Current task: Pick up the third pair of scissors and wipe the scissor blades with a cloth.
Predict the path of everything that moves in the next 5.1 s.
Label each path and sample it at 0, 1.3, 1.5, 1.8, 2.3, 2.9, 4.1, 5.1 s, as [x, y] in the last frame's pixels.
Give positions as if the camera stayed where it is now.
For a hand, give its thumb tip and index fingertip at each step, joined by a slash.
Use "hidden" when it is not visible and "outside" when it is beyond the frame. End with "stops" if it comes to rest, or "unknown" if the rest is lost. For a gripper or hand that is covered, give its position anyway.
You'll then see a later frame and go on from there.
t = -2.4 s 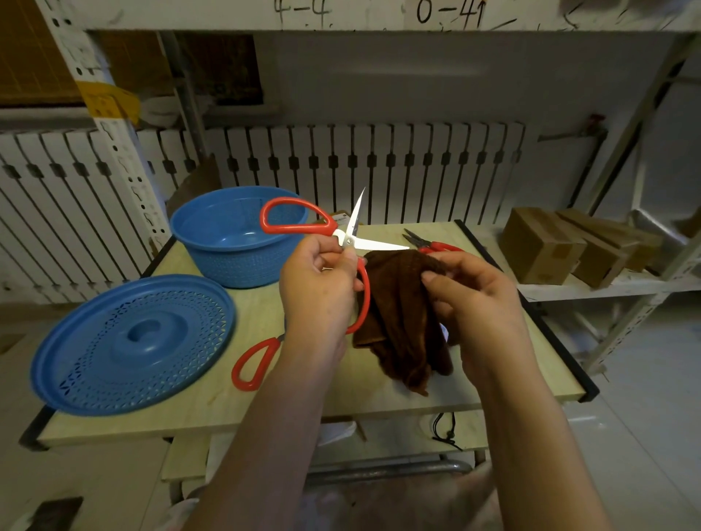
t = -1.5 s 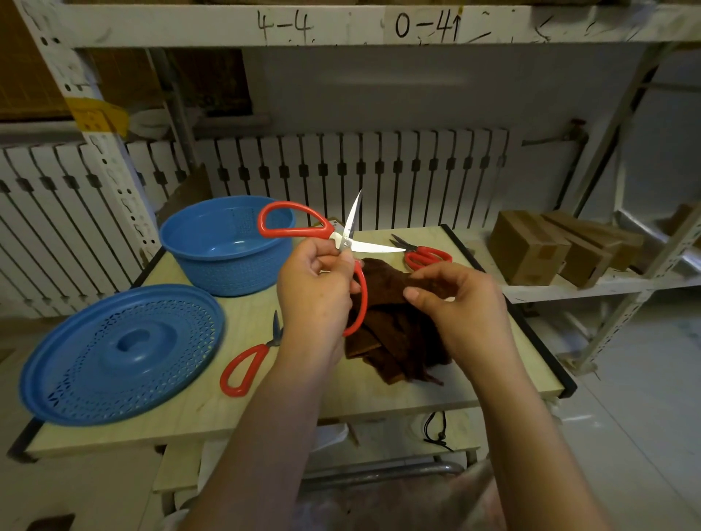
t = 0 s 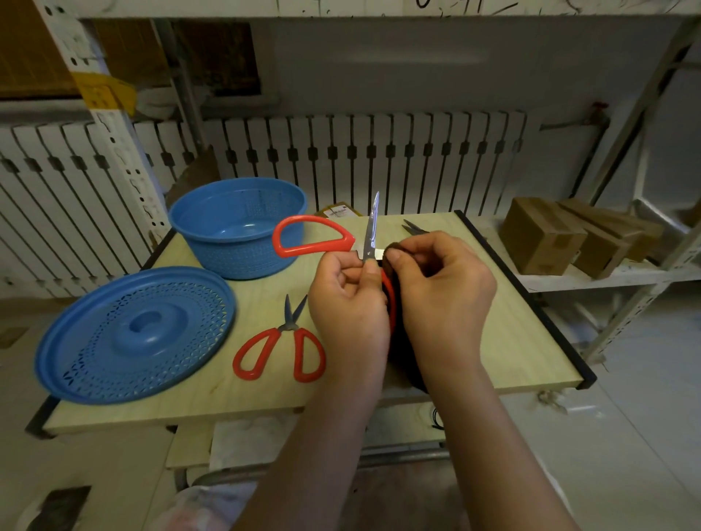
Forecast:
red-handled scissors: [365, 255] [359, 248] [361, 256] [366, 253] [364, 252] [357, 252] [341, 246] [345, 227]
left hand: [368, 262]/[375, 263] [365, 255]/[366, 253] [363, 265]/[366, 263] [369, 262]/[372, 260] [365, 259]/[368, 256] [359, 259]/[361, 258] [348, 250]/[350, 248] [344, 236]/[353, 225]
right hand: [391, 247]/[395, 243] [386, 255]/[386, 243] [386, 250]/[388, 251] [385, 255]/[382, 254] [388, 250]/[385, 254] [388, 245]/[387, 250] [413, 241]/[411, 233] [425, 241]/[417, 227]

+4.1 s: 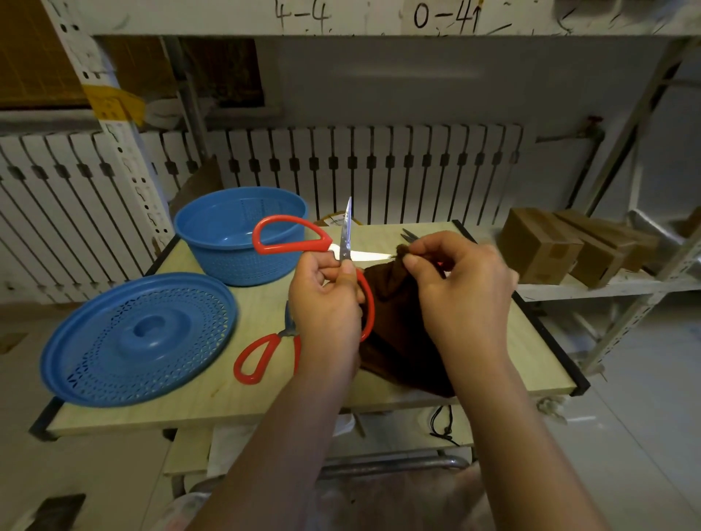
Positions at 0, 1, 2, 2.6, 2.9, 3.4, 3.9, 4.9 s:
red-handled scissors: [341, 254] [344, 236] [375, 246] [358, 256] [366, 256] [381, 256] [367, 258] [371, 258]
left hand: [347, 258]/[349, 255] [343, 244]/[352, 233] [365, 251]/[377, 248] [356, 260]/[362, 256] [360, 257]/[369, 251] [377, 266]/[382, 263] [370, 262]/[373, 261] [365, 265]/[375, 265]
right hand: [409, 249]/[407, 242] [422, 249]/[413, 236] [384, 248]/[388, 239] [402, 250]/[407, 243] [400, 254]/[395, 251] [389, 259]/[396, 255] [411, 259]/[429, 246] [383, 252]/[414, 238]

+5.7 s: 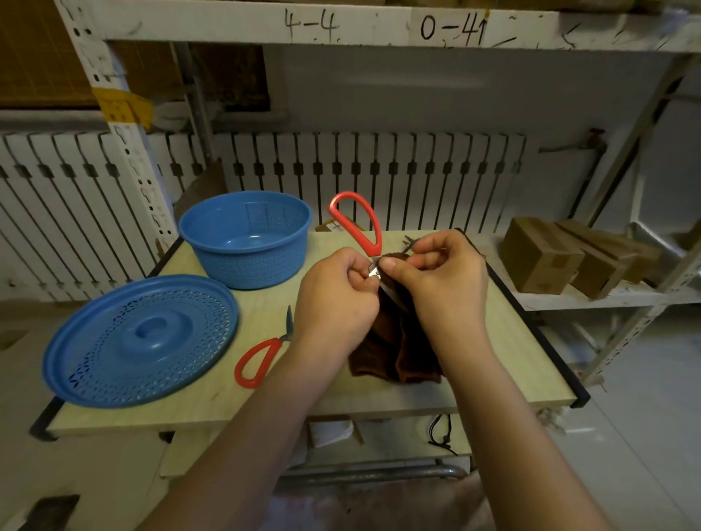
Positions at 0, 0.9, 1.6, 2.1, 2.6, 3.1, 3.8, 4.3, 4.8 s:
red-handled scissors: [373, 265] [366, 265] [367, 269] [365, 266] [366, 268] [369, 266] [369, 264] [358, 259] [358, 261]
brown cloth: [395, 328] [408, 318] [392, 325] [395, 331] [397, 336] [394, 336] [401, 327] [415, 310] [410, 315]
left hand: [370, 272]/[377, 275] [367, 272]/[372, 269] [365, 275]/[371, 274] [360, 272]/[370, 275] [362, 274]/[372, 276] [361, 271]/[371, 276] [359, 267]/[368, 272] [357, 268]/[363, 268] [356, 268]/[363, 261]
right hand: [382, 259]/[413, 247] [417, 250]/[428, 244] [395, 245]/[398, 241] [379, 251]/[380, 248] [377, 259]/[379, 259] [384, 253]/[381, 255] [399, 237]/[395, 235] [435, 230]/[439, 211] [422, 251]/[424, 250]

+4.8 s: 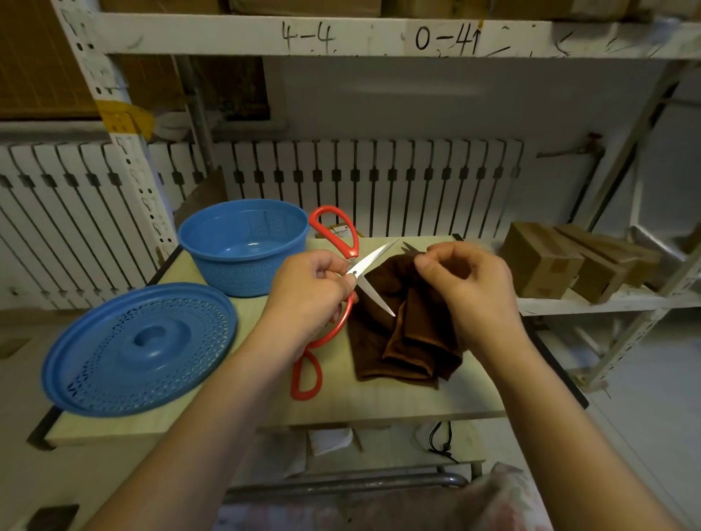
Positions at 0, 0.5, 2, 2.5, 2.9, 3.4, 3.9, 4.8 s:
red-handled scissors: [354, 269] [367, 261] [362, 278] [346, 273] [352, 261] [332, 249] [337, 270] [348, 230]
brown cloth: [405, 322] [411, 322] [417, 332] [414, 330] [392, 339] [404, 337] stops
left hand: [351, 276]/[359, 269] [365, 268]/[374, 265] [355, 279]/[364, 281] [343, 275]/[351, 274] [346, 265]/[356, 266] [334, 250]/[335, 244] [324, 279]/[343, 270] [337, 246]/[342, 224]
right hand: [417, 259]/[418, 258] [435, 271]/[442, 250] [429, 256]/[424, 245] [427, 252]/[421, 240] [366, 276]/[360, 270] [405, 285]/[397, 270] [382, 266]/[363, 226] [385, 273]/[375, 267]

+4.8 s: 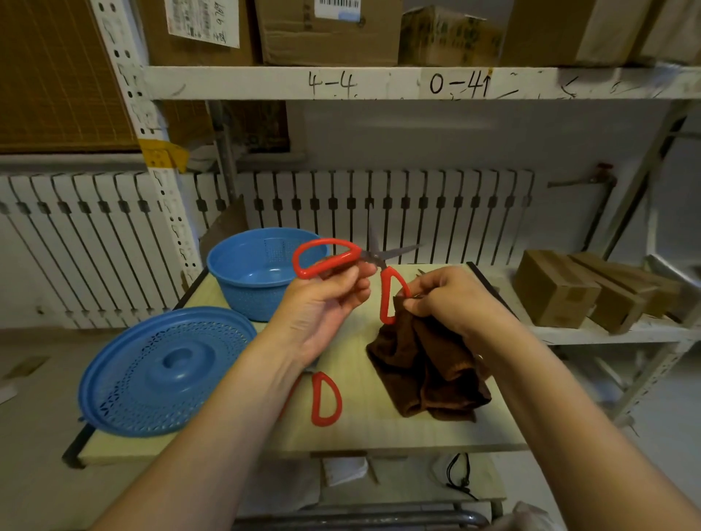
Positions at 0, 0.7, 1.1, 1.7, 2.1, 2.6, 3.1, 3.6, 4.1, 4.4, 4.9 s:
red-handled scissors: [370, 261] [346, 256] [358, 265] [377, 303] [367, 296] [372, 296] [371, 289] [364, 278] [367, 292] [365, 296] [359, 300]
brown cloth: [427, 361] [424, 359] [429, 350] [412, 368] [402, 373] [416, 369] [423, 361] [423, 363] [403, 353] [397, 351] [395, 353]
left hand: [360, 276]/[365, 256] [359, 270]/[364, 268] [358, 282]/[363, 256] [374, 311]/[377, 282] [355, 309]/[367, 281] [362, 307]/[372, 278] [365, 299]/[372, 270] [363, 294]/[367, 267] [371, 304]/[368, 290] [373, 311]/[370, 292] [368, 312]/[361, 293]
right hand: [404, 302]/[395, 296] [398, 297]/[393, 291] [445, 273]/[446, 261] [399, 305]/[389, 292] [383, 315]/[379, 303] [402, 299]/[389, 291] [422, 289]/[409, 278] [430, 301]/[433, 295] [412, 320]/[415, 314] [395, 315]/[400, 313] [396, 306]/[389, 309]

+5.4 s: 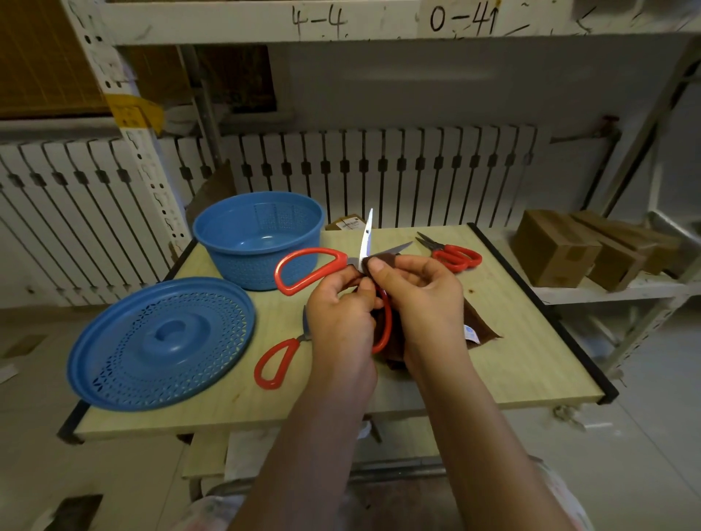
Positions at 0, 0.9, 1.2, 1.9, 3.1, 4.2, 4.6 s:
red-handled scissors: [359, 266] [361, 270] [360, 269] [351, 266] [365, 253] [355, 241] [368, 242]
brown cloth: [399, 323] [401, 318] [400, 323] [415, 319] [408, 330] [415, 341] [422, 326]
left hand: [367, 281]/[375, 262] [366, 286]/[368, 274] [361, 271]/[384, 282] [348, 266]/[369, 279] [358, 252]/[370, 269] [352, 252]/[365, 253] [362, 242]/[379, 250]
right hand: [367, 265]/[387, 258] [398, 263]/[406, 264] [374, 266]/[392, 265] [436, 265]/[441, 265] [379, 276]/[383, 262] [409, 298]/[417, 291] [411, 250]/[416, 239]

